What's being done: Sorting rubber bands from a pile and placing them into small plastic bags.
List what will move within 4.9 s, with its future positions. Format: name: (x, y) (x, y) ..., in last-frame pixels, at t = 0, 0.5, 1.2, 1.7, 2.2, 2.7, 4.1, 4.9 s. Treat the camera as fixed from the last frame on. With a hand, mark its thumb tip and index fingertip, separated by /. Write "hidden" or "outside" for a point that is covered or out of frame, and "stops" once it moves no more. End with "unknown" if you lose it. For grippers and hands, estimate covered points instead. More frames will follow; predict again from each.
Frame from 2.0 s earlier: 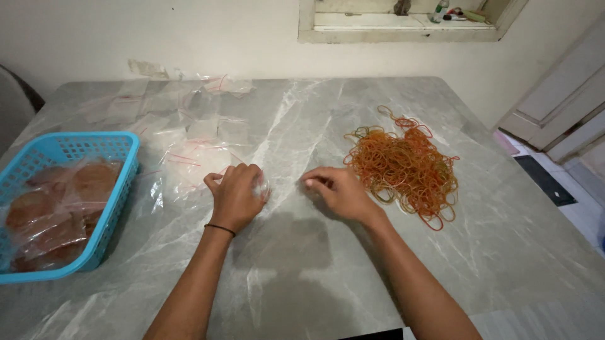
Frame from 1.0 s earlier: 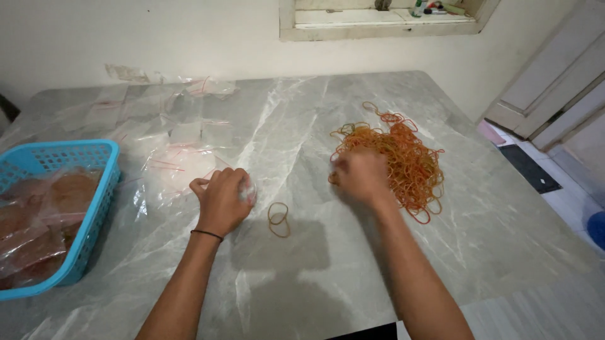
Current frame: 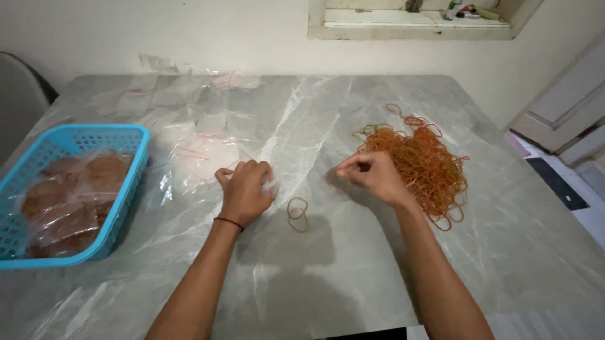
red rubber band: (336, 174) (304, 213) stops
right hand: (337, 176)/(338, 168) (314, 195)/(312, 185) (386, 164)/(389, 164) (321, 186)/(315, 185) (365, 168)/(354, 164) (325, 203)/(299, 199) (352, 178)/(347, 171) (386, 190)/(375, 183)

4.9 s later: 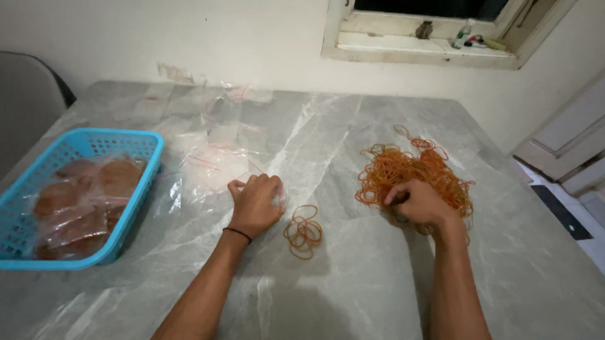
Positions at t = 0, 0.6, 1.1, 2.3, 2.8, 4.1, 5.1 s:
small clear plastic bag: (279, 198) (279, 201) (280, 202) (279, 201) (280, 200) (290, 200) (305, 208)
amber rubber band: hidden (385, 193) (338, 199) (332, 219) (332, 219) (331, 220) (311, 202)
left hand: (282, 205)/(278, 195) (282, 207)/(278, 197) (281, 206)/(278, 196) (283, 206)/(278, 197) (283, 206)/(278, 197) (295, 212)/(292, 190) (307, 200)/(300, 200)
right hand: (393, 210)/(382, 202) (390, 191)/(383, 188) (346, 202)/(341, 195) (376, 199)/(372, 193) (372, 196)/(369, 197) (330, 219)/(333, 218) (309, 202)/(309, 196)

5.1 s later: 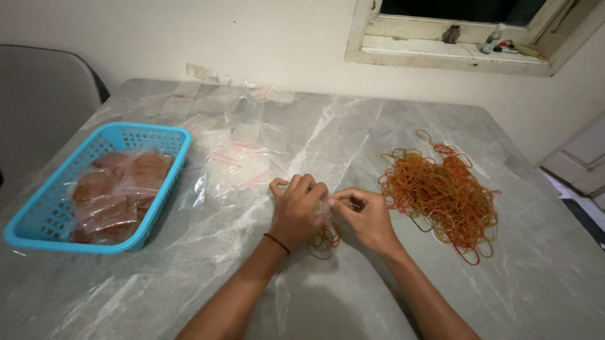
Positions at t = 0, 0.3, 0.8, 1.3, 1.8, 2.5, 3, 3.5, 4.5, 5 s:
small clear plastic bag: (324, 209) (325, 205) (327, 206) (325, 205) (326, 204) (322, 208) (313, 200) (296, 185) (313, 202) (322, 209)
yellow-brown rubber band: hidden hidden hidden hidden hidden hidden hidden (335, 217) (328, 199) (328, 208)
left hand: (327, 201)/(320, 201) (328, 211)/(318, 200) (336, 203)/(323, 199) (337, 209)/(321, 199) (333, 216)/(320, 197) (330, 208)/(319, 197) (315, 204)/(306, 190) (315, 191)/(305, 180) (318, 204)/(310, 191) (325, 206)/(317, 196)
right hand: (328, 204)/(329, 198) (336, 196)/(329, 189) (335, 196)/(329, 193) (333, 206)/(328, 193) (337, 199)/(334, 194) (331, 213)/(328, 201) (343, 213)/(340, 210) (336, 217)/(338, 211) (341, 196)/(341, 195) (336, 201)/(336, 198)

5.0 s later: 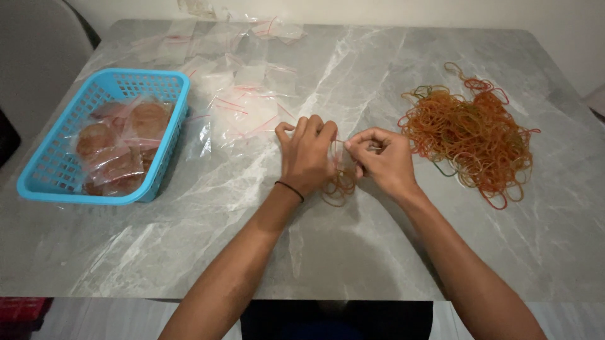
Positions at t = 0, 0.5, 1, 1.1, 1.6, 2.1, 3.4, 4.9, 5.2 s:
small clear plastic bag: (335, 156) (334, 157) (339, 157) (337, 155) (317, 143) (319, 146) (330, 149) (312, 132) (319, 143)
yellow rubber band: hidden hidden hidden hidden (341, 170) (349, 155) (349, 139) hidden hidden
orange rubber band: hidden hidden hidden hidden hidden hidden hidden (336, 173) (339, 160)
left hand: (338, 153)/(329, 142) (344, 156)/(328, 142) (359, 166)/(340, 145) (350, 163)/(341, 143) (320, 148)/(318, 126) (321, 152)/(319, 132) (344, 146)/(325, 135) (332, 144)/(317, 124) (327, 148)/(318, 126)
right hand: (350, 147)/(350, 143) (349, 151)/(348, 142) (344, 150)/(345, 141) (341, 153)/(339, 146) (346, 177)/(340, 162) (356, 151)/(354, 145) (368, 128)/(368, 129) (341, 175)/(338, 165) (349, 161)/(346, 156)

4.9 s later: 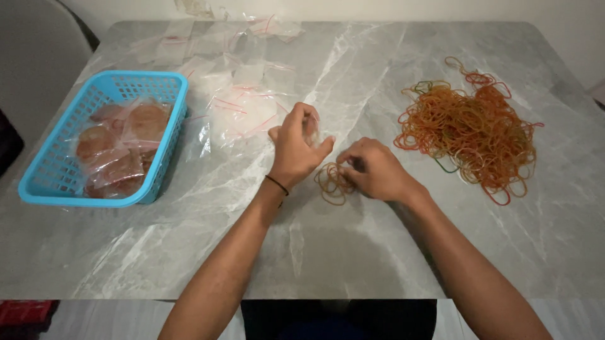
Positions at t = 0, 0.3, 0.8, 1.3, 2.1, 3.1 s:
small clear plastic bag: (311, 130) (318, 140) (327, 148) (336, 149) (319, 137) (335, 154)
orange rubber band: (337, 171) (339, 157) (340, 135) (338, 144) hidden hidden
amber rubber band: hidden hidden hidden hidden (345, 160) (351, 139)
left hand: (331, 142)/(316, 122) (326, 146)/(317, 123) (333, 152)/(325, 136) (345, 148)/(333, 139) (333, 148)/(320, 131) (339, 154)/(330, 141)
right hand: (341, 172)/(338, 163) (349, 159)/(346, 153) (352, 142)/(354, 136) (340, 143)/(341, 141) (357, 156)/(349, 155) (363, 137)/(364, 136)

